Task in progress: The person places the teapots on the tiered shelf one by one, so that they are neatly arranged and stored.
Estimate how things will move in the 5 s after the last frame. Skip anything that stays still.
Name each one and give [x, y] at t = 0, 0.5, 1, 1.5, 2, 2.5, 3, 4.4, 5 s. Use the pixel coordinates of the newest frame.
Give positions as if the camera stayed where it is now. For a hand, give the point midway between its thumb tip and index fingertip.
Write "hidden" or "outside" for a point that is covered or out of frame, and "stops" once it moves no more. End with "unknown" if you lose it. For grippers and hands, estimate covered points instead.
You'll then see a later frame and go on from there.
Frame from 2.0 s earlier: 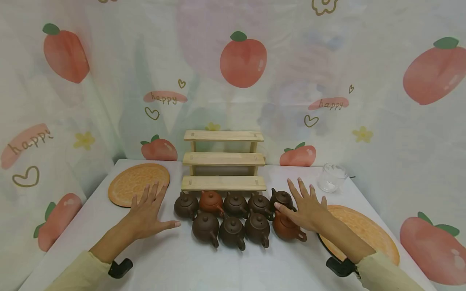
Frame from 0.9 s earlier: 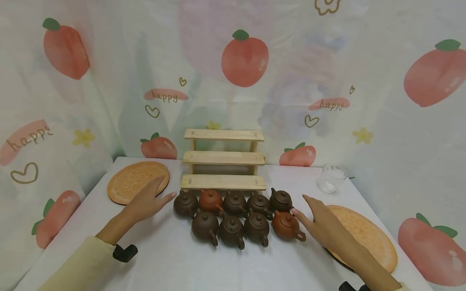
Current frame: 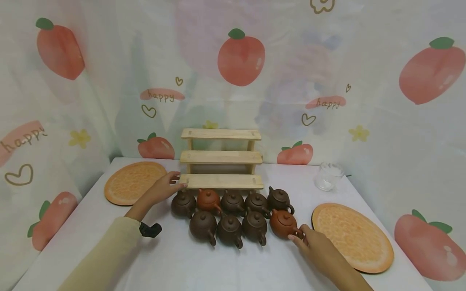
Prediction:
reddish-brown clay teapot: [282, 224] [283, 223] [284, 223] [283, 223] [283, 213] [269, 189] [262, 160] [249, 128] [248, 128]
right hand: [301, 236] [302, 236] [302, 236] [302, 235] [302, 226] [288, 201] [280, 172] [263, 134] [261, 135]

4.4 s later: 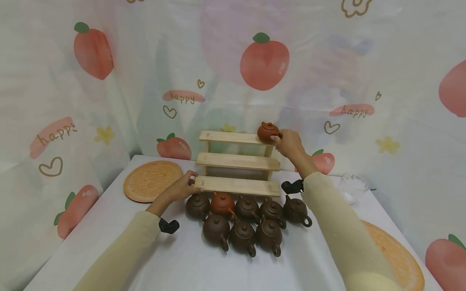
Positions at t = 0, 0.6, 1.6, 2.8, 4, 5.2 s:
dark brown clay teapot: [295, 210] [295, 210] [295, 210] [296, 210] [296, 206] [282, 188]
right hand: [282, 140] [280, 140] [302, 177] [310, 222] [313, 219] [299, 201]

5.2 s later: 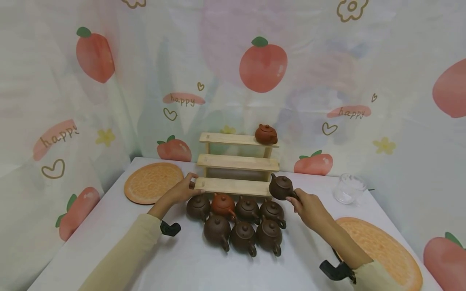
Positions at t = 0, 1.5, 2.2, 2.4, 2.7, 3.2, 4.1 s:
dark brown clay teapot: [281, 188] [248, 139] [243, 133] stops
right hand: [298, 200] [264, 150] [255, 141] [255, 140] [255, 138] [256, 142] [283, 190]

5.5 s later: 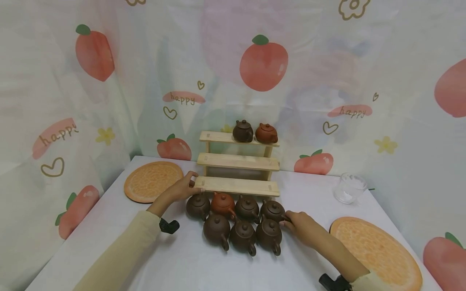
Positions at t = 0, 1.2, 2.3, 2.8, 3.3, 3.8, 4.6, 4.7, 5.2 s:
dark brown clay teapot: [272, 210] [271, 204] [247, 170] [230, 148] [221, 133] stops
right hand: [291, 224] [290, 216] [265, 183] [246, 160] [234, 142] [232, 138] [233, 143] [235, 146] [264, 173]

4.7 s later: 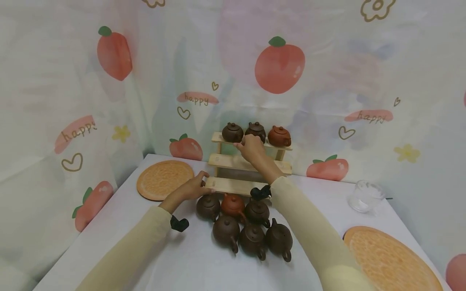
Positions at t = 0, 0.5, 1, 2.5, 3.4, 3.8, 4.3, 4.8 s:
dark brown clay teapot: [279, 238] [279, 238] [279, 238] [285, 238] [288, 221] [287, 197] [284, 172] [280, 161]
right hand: [248, 148] [276, 177] [295, 228] [304, 255] [307, 238] [305, 214] [300, 188] [295, 176]

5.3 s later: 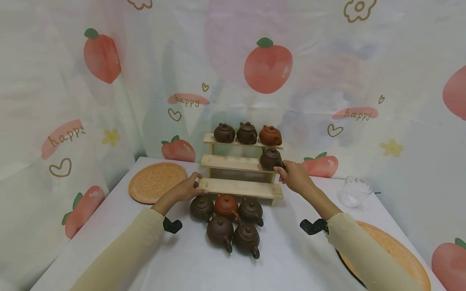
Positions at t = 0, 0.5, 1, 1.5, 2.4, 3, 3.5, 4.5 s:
dark brown clay teapot: [250, 210] [250, 210] [250, 210] [250, 210] [251, 210] [251, 210] [253, 210] [256, 189]
right hand: [285, 171] [286, 171] [286, 176] [273, 213] [266, 225] [267, 224] [271, 223] [273, 204]

